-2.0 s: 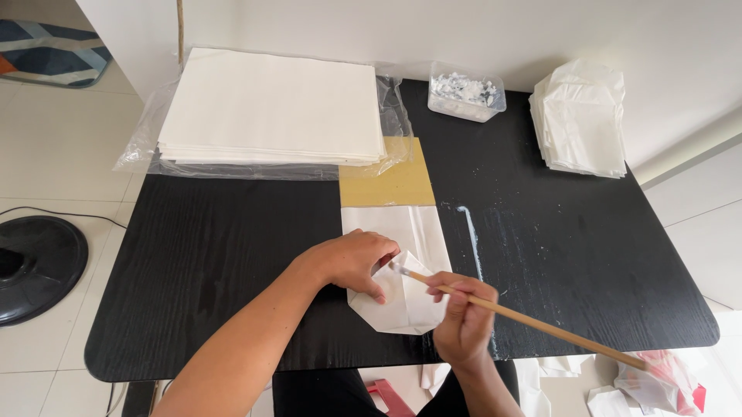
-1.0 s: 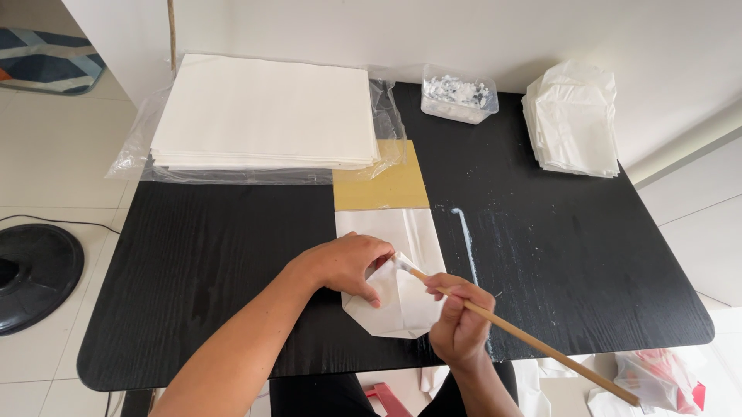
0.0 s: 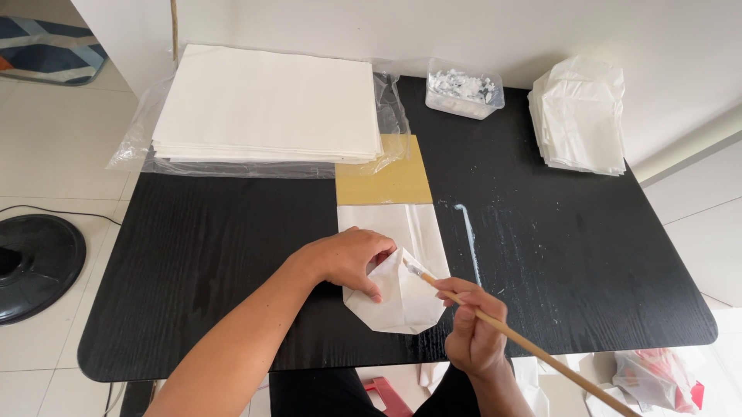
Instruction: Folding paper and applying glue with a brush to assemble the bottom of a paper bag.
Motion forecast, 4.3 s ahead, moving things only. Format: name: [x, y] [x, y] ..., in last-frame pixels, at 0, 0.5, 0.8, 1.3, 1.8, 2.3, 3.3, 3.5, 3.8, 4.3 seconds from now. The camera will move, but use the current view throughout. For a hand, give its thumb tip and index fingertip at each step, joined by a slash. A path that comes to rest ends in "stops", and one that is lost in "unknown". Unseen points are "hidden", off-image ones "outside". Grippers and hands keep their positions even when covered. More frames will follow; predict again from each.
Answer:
wooden-handled glue brush: [523, 341] [502, 291] [511, 288] [552, 293] [525, 276] [499, 283] [547, 287] [521, 280] [538, 282] [524, 258]
right hand: [466, 309]/[463, 300] [455, 283]/[451, 278] [465, 280]/[460, 279] [501, 282]/[496, 281] [480, 271]/[476, 270] [457, 278]/[452, 275] [496, 275]/[492, 273] [474, 272]/[470, 269] [491, 272]/[486, 269] [466, 255]/[469, 256]

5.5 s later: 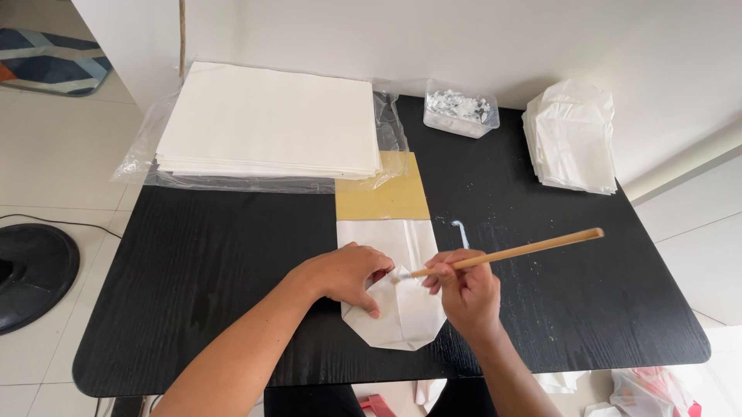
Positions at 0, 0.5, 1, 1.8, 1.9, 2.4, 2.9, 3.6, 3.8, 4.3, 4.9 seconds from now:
wooden-handled glue brush: [497, 256] [560, 276] [487, 302] [478, 322] [479, 322] [489, 323] [502, 323] [526, 334] [499, 331] [543, 316] [499, 119]
right hand: [441, 264]/[447, 264] [488, 273]/[488, 274] [431, 297]/[428, 292] [427, 309]/[425, 302] [421, 310]/[418, 304] [435, 306]/[432, 300] [443, 303]/[443, 299] [459, 308]/[459, 302] [438, 306]/[436, 300] [468, 292]/[470, 285] [475, 109]/[479, 113]

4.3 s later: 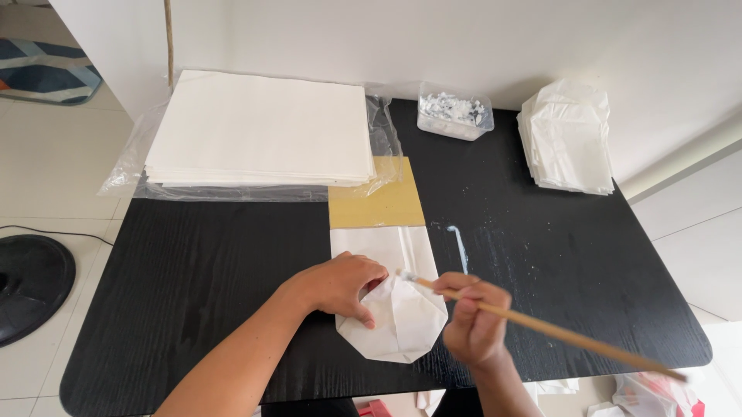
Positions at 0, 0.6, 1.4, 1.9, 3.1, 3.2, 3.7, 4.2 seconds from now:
wooden-handled glue brush: [540, 326] [493, 121] [461, 129] stops
left hand: [374, 330]/[365, 296] [372, 333]/[369, 299] [369, 327]/[371, 297] [367, 320]/[371, 295] [384, 371]/[393, 332] [382, 381]/[392, 343] [380, 357]/[381, 343] [398, 361]/[383, 317]
right hand: [464, 302]/[465, 294] [469, 112]/[473, 115] [476, 167]/[510, 151] [409, 309]/[400, 289] [409, 368]/[393, 340] [408, 379]/[393, 352] [402, 363]/[398, 340] [396, 331]/[402, 302]

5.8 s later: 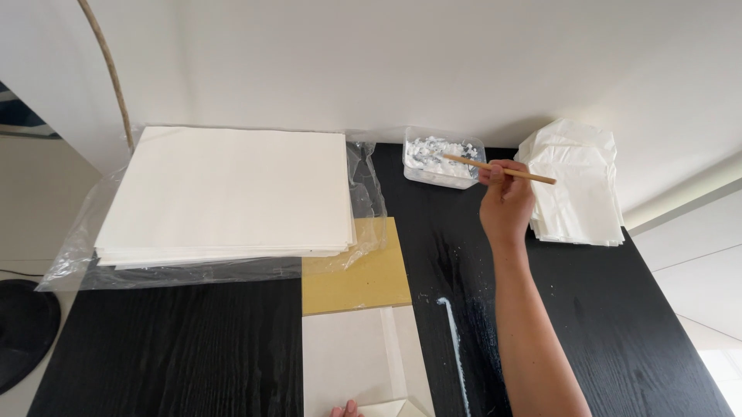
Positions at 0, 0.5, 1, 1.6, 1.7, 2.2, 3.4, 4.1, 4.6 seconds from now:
wooden-handled glue brush: [493, 168] [525, 178] [580, 385] outside outside outside outside outside outside
right hand: [498, 165]/[491, 165] [563, 171]/[540, 176] [568, 374]/[549, 377] outside outside outside outside outside outside

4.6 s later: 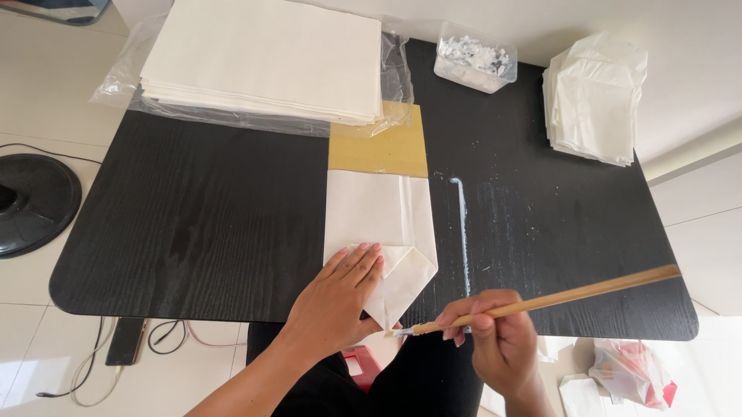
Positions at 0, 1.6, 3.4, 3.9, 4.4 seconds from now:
wooden-handled glue brush: [532, 303] [519, 262] [543, 32] [575, 63] [500, 226]
right hand: [485, 316]/[477, 315] [485, 269]/[479, 274] [519, 37]/[520, 41] [562, 54]/[558, 60] [480, 238]/[476, 237]

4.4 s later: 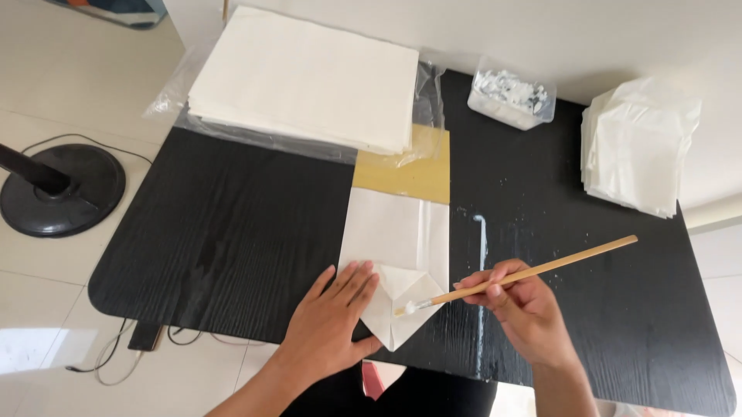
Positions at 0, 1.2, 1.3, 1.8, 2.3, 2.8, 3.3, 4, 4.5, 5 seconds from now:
wooden-handled glue brush: [516, 276] [485, 290] [498, 290] [526, 280] [477, 282] [472, 282] [511, 298] [524, 303] [561, 395] outside
left hand: [380, 339]/[376, 274] [387, 340]/[367, 269] [389, 340]/[367, 269] [381, 340]/[366, 269] [382, 338]/[367, 268] [379, 339]/[367, 269] [387, 342]/[365, 269] [385, 341]/[366, 269] [386, 360]/[370, 280] [381, 373]/[371, 293]
right hand: [493, 285]/[490, 283] [448, 304]/[444, 305] [459, 305]/[453, 309] [475, 301]/[470, 296] [444, 297]/[445, 294] [440, 295]/[442, 292] [476, 310]/[477, 308] [483, 317]/[481, 314] [476, 365]/[483, 358] [469, 398]/[477, 394]

